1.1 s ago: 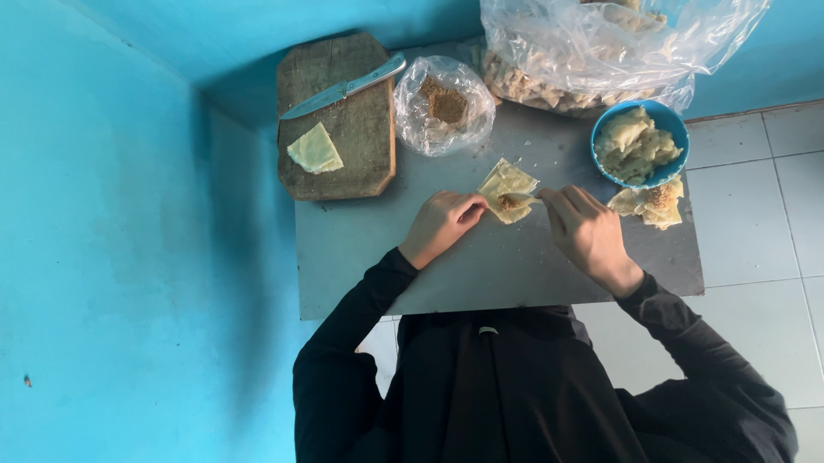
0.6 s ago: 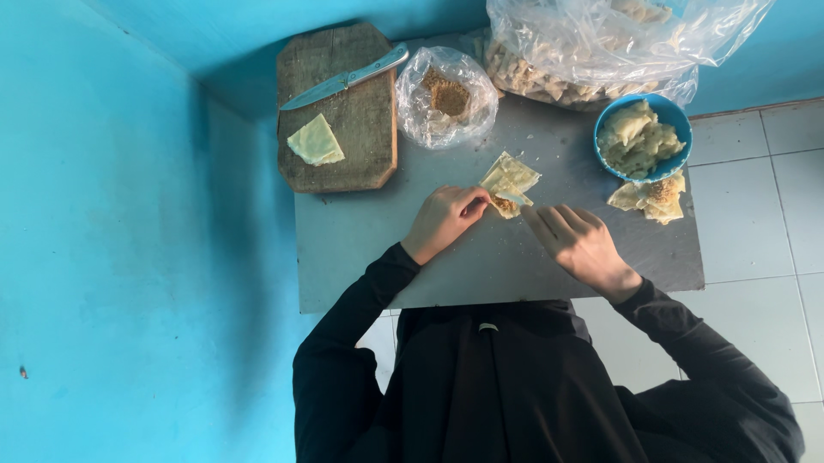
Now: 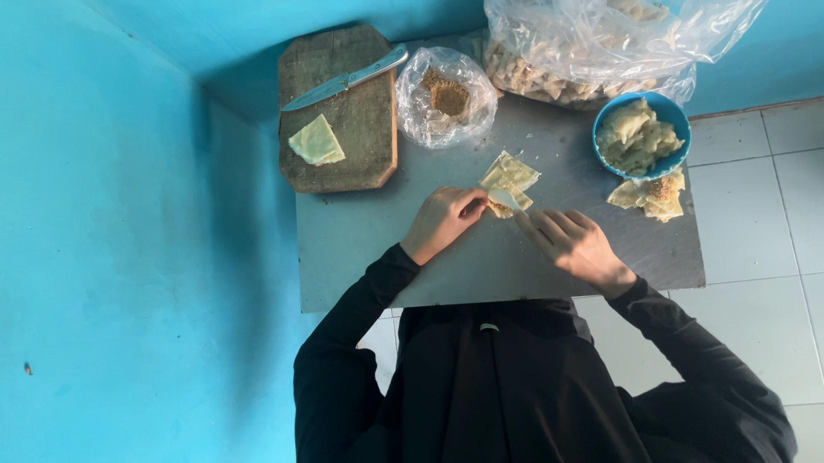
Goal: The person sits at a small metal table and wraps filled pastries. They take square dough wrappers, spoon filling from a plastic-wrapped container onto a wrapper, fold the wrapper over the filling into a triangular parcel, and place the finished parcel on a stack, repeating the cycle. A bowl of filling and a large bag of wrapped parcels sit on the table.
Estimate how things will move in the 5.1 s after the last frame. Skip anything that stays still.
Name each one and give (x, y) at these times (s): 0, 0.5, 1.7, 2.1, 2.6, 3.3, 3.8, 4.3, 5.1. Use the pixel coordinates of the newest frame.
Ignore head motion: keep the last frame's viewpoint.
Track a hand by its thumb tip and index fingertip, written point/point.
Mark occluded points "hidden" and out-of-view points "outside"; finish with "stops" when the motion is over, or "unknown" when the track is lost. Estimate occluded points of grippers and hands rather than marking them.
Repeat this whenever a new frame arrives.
small pale plastic spoon: (509, 201) (509, 202) (542, 194) (477, 101) (459, 114) stops
left hand: (484, 208)/(483, 199) (485, 208)/(484, 200) (486, 213)/(485, 204) (485, 212)/(488, 201) (489, 213)/(495, 193) (482, 226)/(495, 207) stops
right hand: (547, 234)/(520, 211) (550, 237)/(525, 216) (572, 196)/(564, 187) (503, 125)/(496, 104) (535, 202)/(526, 184) (533, 222)/(524, 204) (519, 225)/(509, 204) (519, 225)/(509, 206) (533, 236)/(510, 217)

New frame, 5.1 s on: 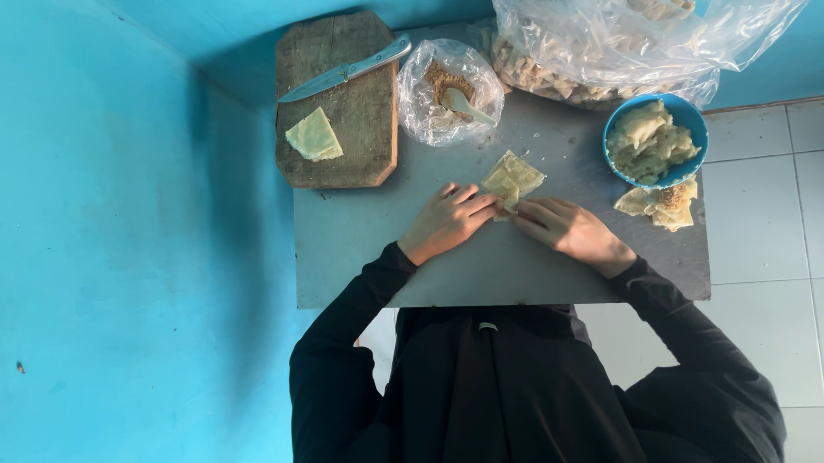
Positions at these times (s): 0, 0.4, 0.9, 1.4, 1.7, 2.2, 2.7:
left hand: (483, 217)/(493, 208) (495, 226)/(488, 208) (495, 208)/(487, 203) (492, 205)/(488, 196) (492, 209)/(488, 199) (494, 203)/(485, 197) (496, 201)/(480, 193)
right hand: (537, 235)/(515, 214) (527, 228)/(515, 206) (517, 203)/(518, 193) (519, 212)/(511, 195) (520, 211)/(513, 197) (515, 204)/(516, 196) (514, 201)/(522, 194)

